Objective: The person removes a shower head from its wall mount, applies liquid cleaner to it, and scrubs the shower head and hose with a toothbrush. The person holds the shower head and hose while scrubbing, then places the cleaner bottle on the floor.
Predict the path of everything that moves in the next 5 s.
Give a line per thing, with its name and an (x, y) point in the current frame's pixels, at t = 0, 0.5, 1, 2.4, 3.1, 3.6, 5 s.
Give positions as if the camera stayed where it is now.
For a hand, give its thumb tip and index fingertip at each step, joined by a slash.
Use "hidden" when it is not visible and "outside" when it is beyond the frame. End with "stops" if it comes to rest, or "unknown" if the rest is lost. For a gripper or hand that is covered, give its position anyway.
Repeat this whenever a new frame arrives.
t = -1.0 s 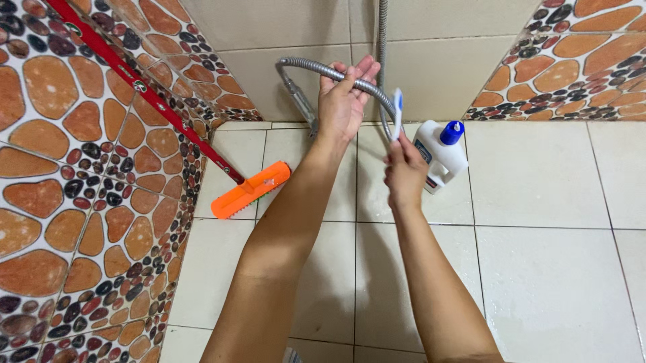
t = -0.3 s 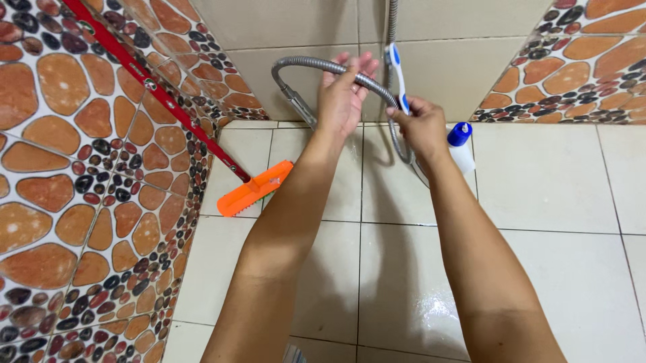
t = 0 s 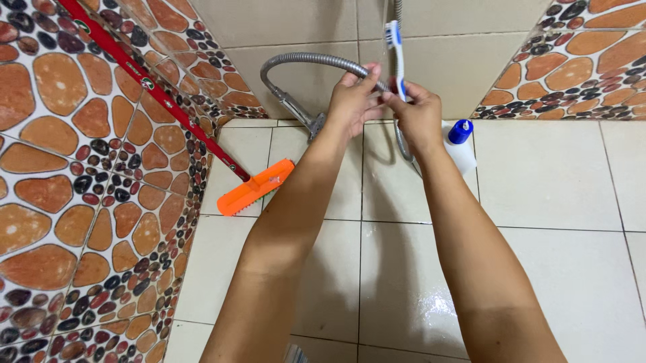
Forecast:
white and blue toothbrush: (399, 63) (396, 109) (441, 133) (430, 90) (402, 41) (383, 42) (388, 45)
metal shower hose with shower head: (358, 71) (357, 83) (347, 91) (372, 219) (391, 180) (401, 165) (369, 165)
left hand: (373, 69)/(373, 66) (352, 69)/(352, 71) (338, 78)/(336, 78) (332, 226)/(341, 229) (318, 173)/(315, 172) (369, 64)/(395, 65) (350, 59)/(368, 55)
right hand: (386, 93)/(387, 82) (394, 132)/(396, 118) (423, 142)/(418, 149) (411, 113)/(414, 103) (382, 69)/(378, 65) (382, 77)/(392, 76) (419, 52)/(420, 43)

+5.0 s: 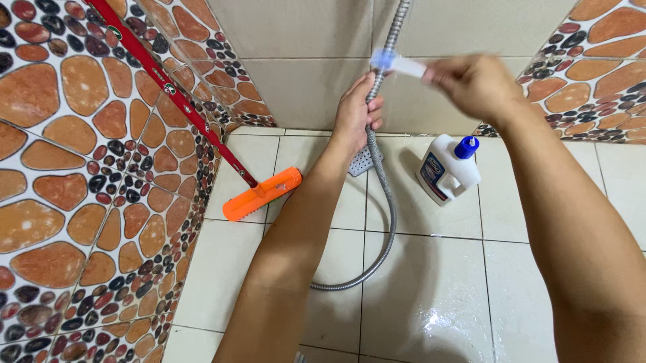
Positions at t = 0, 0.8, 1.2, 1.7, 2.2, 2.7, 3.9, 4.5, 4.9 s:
white and blue toothbrush: (406, 67) (430, 49) (418, 56) (414, 74) (398, 114) (404, 106) (414, 89) (409, 97) (403, 121)
metal shower hose with shower head: (382, 176) (386, 176) (391, 177) (390, 175) (386, 177) (388, 178) (390, 186) (394, 182) (395, 181)
left hand: (369, 77)/(386, 74) (378, 81)/(397, 89) (382, 83)/(389, 96) (369, 83)/(397, 90) (355, 79)/(399, 85) (354, 80)/(398, 86) (376, 124)/(395, 129) (375, 92)/(399, 87) (379, 86)/(400, 86)
right hand: (435, 74)/(435, 66) (442, 65)/(442, 61) (439, 67)/(438, 64) (431, 86)/(430, 79) (422, 104)/(422, 94) (427, 106)/(426, 97) (429, 102)/(431, 96) (422, 110)/(424, 102) (425, 120)/(423, 115)

